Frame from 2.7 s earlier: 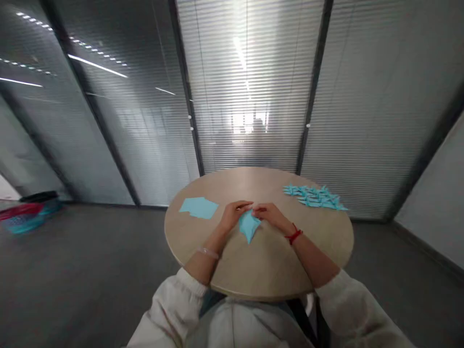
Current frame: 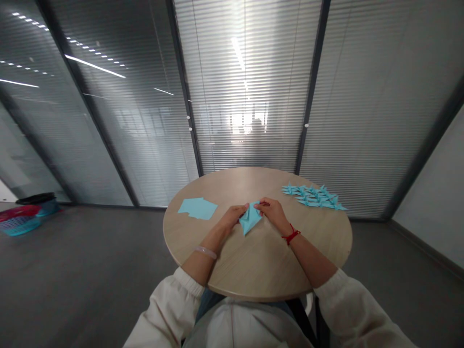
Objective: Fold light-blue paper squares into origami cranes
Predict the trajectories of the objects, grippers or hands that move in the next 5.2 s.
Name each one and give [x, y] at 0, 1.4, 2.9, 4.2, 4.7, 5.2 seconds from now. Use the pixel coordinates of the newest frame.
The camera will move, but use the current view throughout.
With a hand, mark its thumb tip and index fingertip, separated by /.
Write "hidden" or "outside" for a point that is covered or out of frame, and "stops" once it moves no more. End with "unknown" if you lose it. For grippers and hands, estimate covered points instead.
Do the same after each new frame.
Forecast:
partly folded light-blue paper: [250, 218] [254, 227] [249, 212] [248, 222] stops
left hand: [250, 205]/[252, 217] [255, 212]/[253, 217] [248, 206]/[249, 205] [250, 208]/[250, 209] stops
right hand: [254, 205]/[257, 208] [254, 207]/[254, 211] [256, 204]/[256, 205] [252, 212]/[252, 214] stops

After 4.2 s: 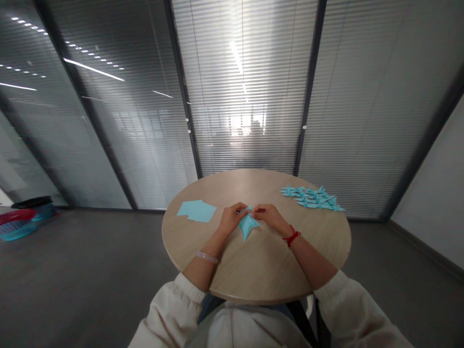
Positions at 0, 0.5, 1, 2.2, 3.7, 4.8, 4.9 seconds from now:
partly folded light-blue paper: [248, 224] [247, 225] [248, 227] [252, 223] [255, 226] [249, 206] [251, 203]
left hand: [249, 211]/[249, 211] [251, 211]/[251, 213] [251, 211]/[251, 213] [250, 213]/[247, 221] [252, 218]/[252, 222] [238, 198]/[242, 196] [246, 204]/[244, 195]
right hand: [251, 215]/[251, 217] [250, 215]/[250, 217] [250, 215]/[250, 218] [253, 212]/[254, 216] [251, 212]/[252, 215] [258, 207]/[255, 203] [258, 204]/[257, 200]

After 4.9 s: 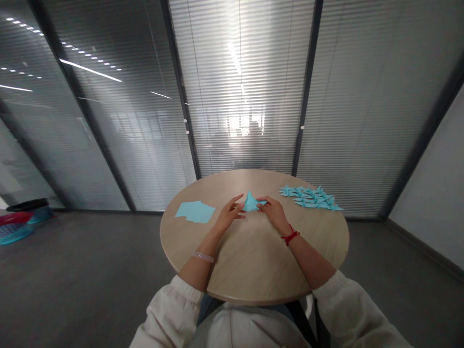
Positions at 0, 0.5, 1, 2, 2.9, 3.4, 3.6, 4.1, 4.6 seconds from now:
left hand: [245, 204]/[243, 195] [241, 204]/[240, 198] [239, 201]/[238, 197] [234, 198]/[233, 196] [237, 200]/[234, 200] [243, 205]/[237, 195] [244, 206]/[237, 196] [232, 197]/[232, 196] [236, 198]/[237, 200]

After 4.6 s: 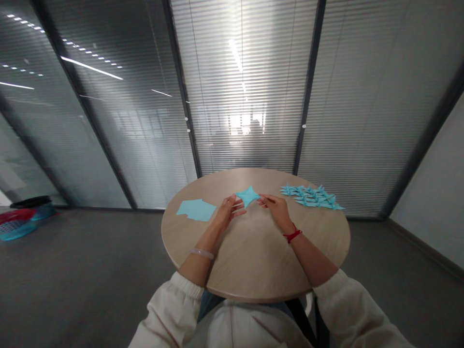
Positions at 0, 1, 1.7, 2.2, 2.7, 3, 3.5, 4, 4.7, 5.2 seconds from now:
left hand: [236, 197]/[238, 198] [246, 209]/[247, 204] [242, 202]/[242, 193] [240, 201]/[240, 197] [240, 200]/[238, 194] [241, 201]/[238, 195] [240, 201]/[239, 197] [239, 199]/[239, 196] [233, 195]/[234, 196] [240, 200]/[238, 195]

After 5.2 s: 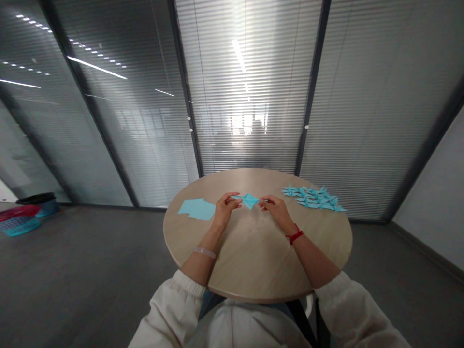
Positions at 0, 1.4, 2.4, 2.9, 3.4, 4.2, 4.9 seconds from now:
left hand: [242, 200]/[239, 195] [249, 210]/[245, 200] [244, 201]/[241, 191] [247, 207]/[246, 198] [245, 209]/[248, 201] [245, 207]/[244, 199] [243, 199]/[241, 196]

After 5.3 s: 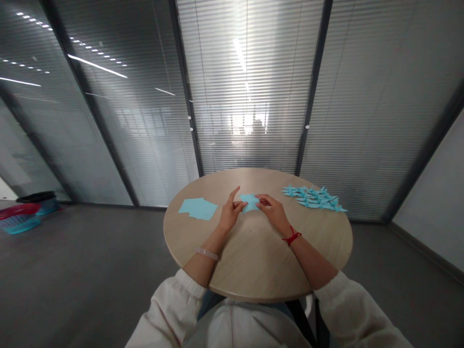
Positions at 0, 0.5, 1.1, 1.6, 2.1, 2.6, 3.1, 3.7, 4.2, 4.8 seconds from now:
partly folded light-blue paper: [249, 202] [251, 205] [251, 206] [252, 208] [250, 212] [251, 203] [253, 203] [252, 202] [252, 203] [250, 207]
left hand: [246, 204]/[239, 188] [245, 205]/[248, 201] [247, 205]/[249, 203] [245, 204]/[248, 203] [246, 204]/[249, 204] [252, 208]/[248, 195] [249, 205]/[249, 198] [247, 203]/[248, 200] [247, 203]/[248, 201] [249, 204]/[250, 204]

